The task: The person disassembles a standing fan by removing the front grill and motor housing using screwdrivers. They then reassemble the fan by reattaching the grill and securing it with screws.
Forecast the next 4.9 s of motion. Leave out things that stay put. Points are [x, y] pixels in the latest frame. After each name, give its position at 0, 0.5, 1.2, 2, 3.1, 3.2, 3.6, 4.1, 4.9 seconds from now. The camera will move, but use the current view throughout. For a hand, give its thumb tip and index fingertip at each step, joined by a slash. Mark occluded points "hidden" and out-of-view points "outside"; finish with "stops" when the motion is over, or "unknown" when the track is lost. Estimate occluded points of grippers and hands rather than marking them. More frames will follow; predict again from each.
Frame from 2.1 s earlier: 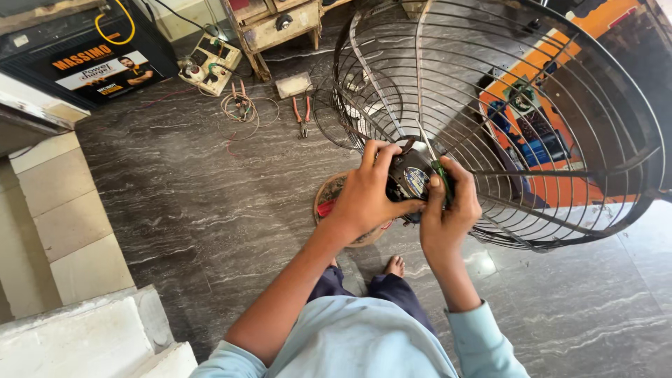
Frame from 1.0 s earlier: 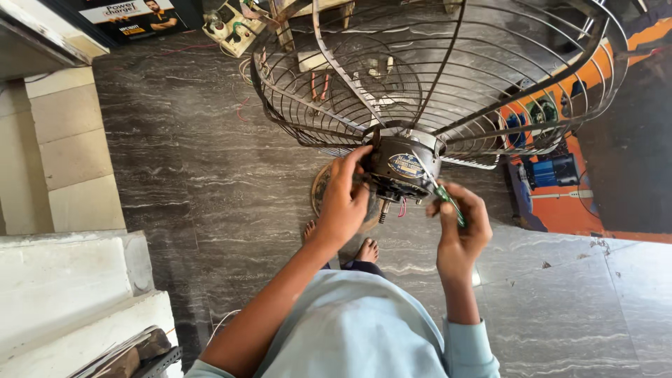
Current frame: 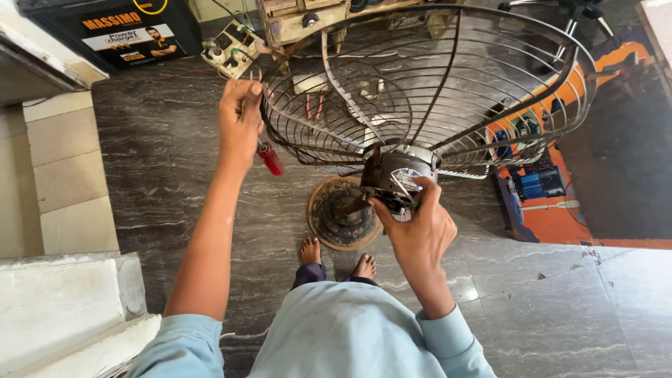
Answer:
standing fan with wire grill: [412, 142] [404, 149] [373, 191] [328, 179] [314, 173] [315, 175] [317, 176] [312, 178] [318, 178]
green-handled screwdriver: [410, 196] [425, 208] [387, 269] [336, 233] [328, 228] [330, 228] [330, 231] [346, 229] [340, 222]
red-handled screwdriver: [266, 152] [246, 203] hidden hidden hidden hidden hidden hidden hidden
left hand: [255, 87]/[264, 99] [243, 150]/[250, 158] [244, 272]/[244, 271] [220, 208]/[260, 217] [235, 215]/[242, 213] [236, 215]/[242, 214] [237, 216]/[241, 217] [234, 215]/[239, 217] [241, 207]/[238, 218]
right hand: [370, 201]/[415, 182] [395, 215]/[425, 197] [380, 280]/[405, 253] [319, 253]/[333, 240] [310, 246]/[323, 231] [310, 247]/[323, 232] [313, 246]/[324, 231] [342, 236]/[345, 249] [333, 236]/[339, 235]

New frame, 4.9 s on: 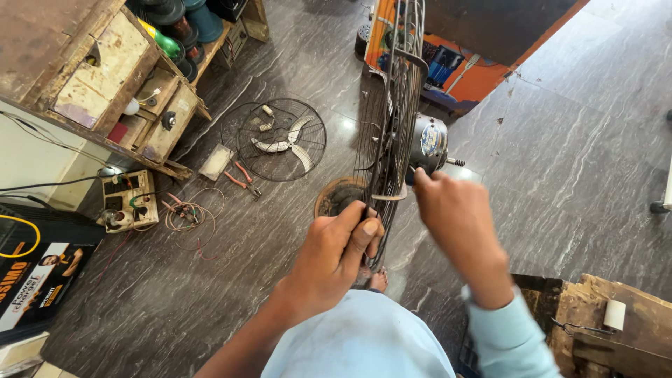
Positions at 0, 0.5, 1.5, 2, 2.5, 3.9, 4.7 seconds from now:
standing fan with wire grill: [401, 136] [400, 141] [423, 147] [407, 150] [409, 149] [417, 162] [428, 159]
green-handled screwdriver: [414, 170] [439, 152] [490, 115] [478, 127] [497, 150] [470, 189] [518, 129]
left hand: [375, 220]/[371, 235] [378, 221]/[368, 237] [370, 220]/[376, 238] [326, 209]/[338, 224] [322, 200]/[335, 214] [333, 185]/[344, 206] [337, 186]/[347, 208]
right hand: [422, 184]/[422, 180] [443, 178]/[432, 181] [492, 119]/[496, 110] [483, 119]/[488, 116] [478, 137]/[481, 141] [455, 176]/[464, 166] [561, 110]/[529, 120]

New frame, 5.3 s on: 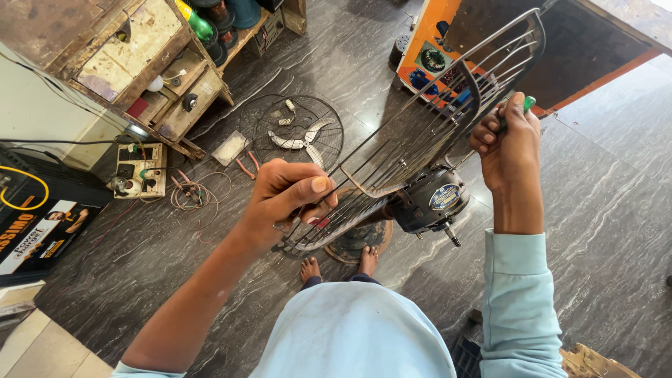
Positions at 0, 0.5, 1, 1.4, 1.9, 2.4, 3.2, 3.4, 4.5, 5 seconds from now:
standing fan with wire grill: [415, 166] [415, 169] [412, 166] [417, 167] [418, 168] [424, 167] [427, 164] stops
green-handled screwdriver: [509, 119] [509, 119] [543, 161] [499, 174] [461, 205] [459, 206] [463, 209] [463, 209] [466, 210] [510, 197]
red-handled screwdriver: [317, 220] [322, 220] hidden hidden hidden hidden [324, 161] [327, 169] hidden hidden
left hand: [322, 180]/[331, 203] [326, 181]/[332, 205] [324, 175]/[331, 197] [313, 150]/[326, 178] [284, 153]/[331, 166] [298, 149]/[331, 133] [294, 132]/[339, 137] [301, 137]/[346, 147] [307, 143]/[346, 155] [305, 134]/[343, 150]
right hand: [525, 92]/[506, 113] [513, 101]/[505, 116] [554, 141]/[537, 154] [500, 153]/[490, 141] [406, 212]/[470, 183] [408, 218]/[458, 184] [412, 215]/[461, 176] [413, 216]/[462, 178] [418, 219]/[464, 181] [525, 191]/[515, 190]

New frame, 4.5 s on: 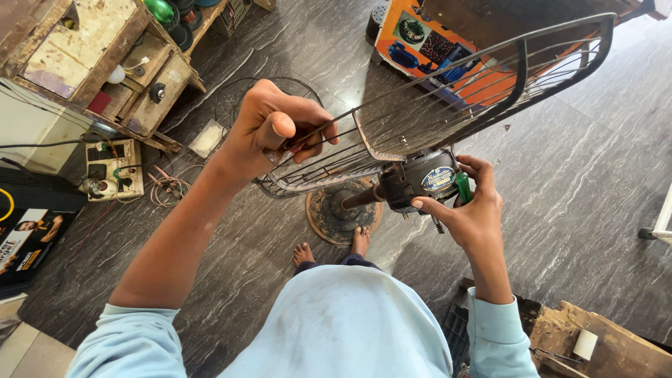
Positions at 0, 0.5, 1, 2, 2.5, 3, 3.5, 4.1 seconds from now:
green-handled screwdriver: [462, 189] [508, 172] [513, 157] [502, 164] [502, 166] [518, 152] [506, 143] [492, 147]
red-handled screwdriver: hidden hidden hidden [303, 154] [304, 155] [306, 157] [296, 156] [284, 154]
left hand: [275, 131]/[328, 141] [273, 121]/[324, 136] [274, 121]/[324, 135] [266, 121]/[318, 136] [267, 123]/[320, 134] [269, 123]/[320, 136] [280, 119]/[324, 139] [279, 116]/[321, 136]
right hand: [413, 201]/[459, 159] [523, 164]/[512, 164] [564, 153]/[550, 147] [543, 159]/[529, 159] [552, 162]/[528, 161] [554, 136]/[534, 142] [530, 124]/[519, 133] [504, 125]/[498, 135]

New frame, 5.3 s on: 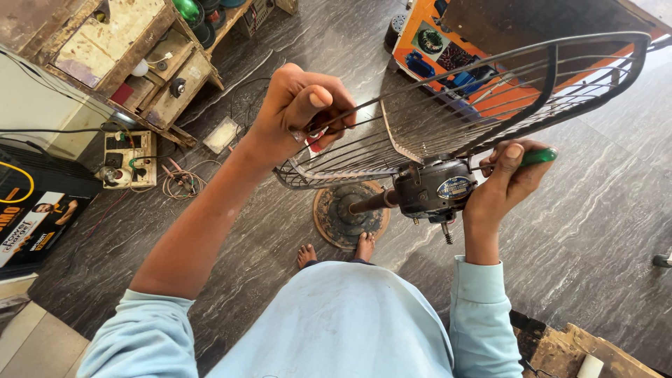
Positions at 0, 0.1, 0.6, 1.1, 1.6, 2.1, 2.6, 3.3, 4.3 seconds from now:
standing fan with wire grill: [437, 152] [438, 152] [440, 153] [427, 140] [351, 199] stops
green-handled screwdriver: [511, 162] [512, 163] [525, 175] [558, 176] [561, 164] outside outside outside outside
red-handled screwdriver: [313, 142] [314, 143] [315, 141] [295, 134] [131, 189] outside outside outside outside
left hand: [321, 91]/[348, 127] [322, 91]/[349, 126] [303, 88]/[342, 111] [274, 62]/[310, 84] [9, 212]/[72, 197] [633, 42]/[586, 47] outside outside outside
right hand: [520, 147]/[515, 152] [517, 147]/[512, 154] [552, 169]/[542, 165] [596, 160]/[575, 167] [583, 145]/[572, 152] [666, 79]/[596, 43] outside outside outside

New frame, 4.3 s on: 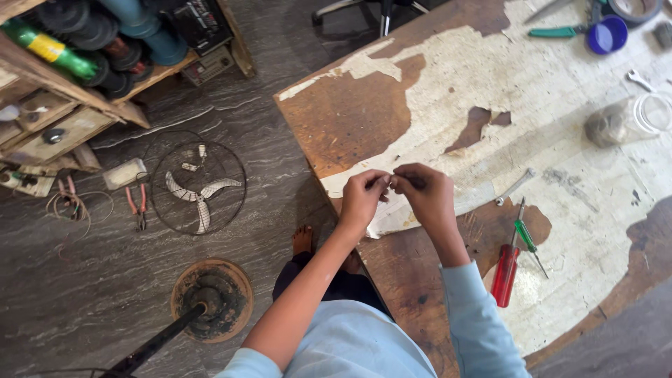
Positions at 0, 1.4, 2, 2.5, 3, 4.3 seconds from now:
red-handled screwdriver: [508, 260] hidden hidden hidden outside outside
small metal screw: [390, 181] outside outside outside outside outside
left hand: [388, 178]/[391, 178] outside outside outside outside outside
right hand: [395, 180]/[397, 176] outside [418, 233]/[457, 229] outside outside outside

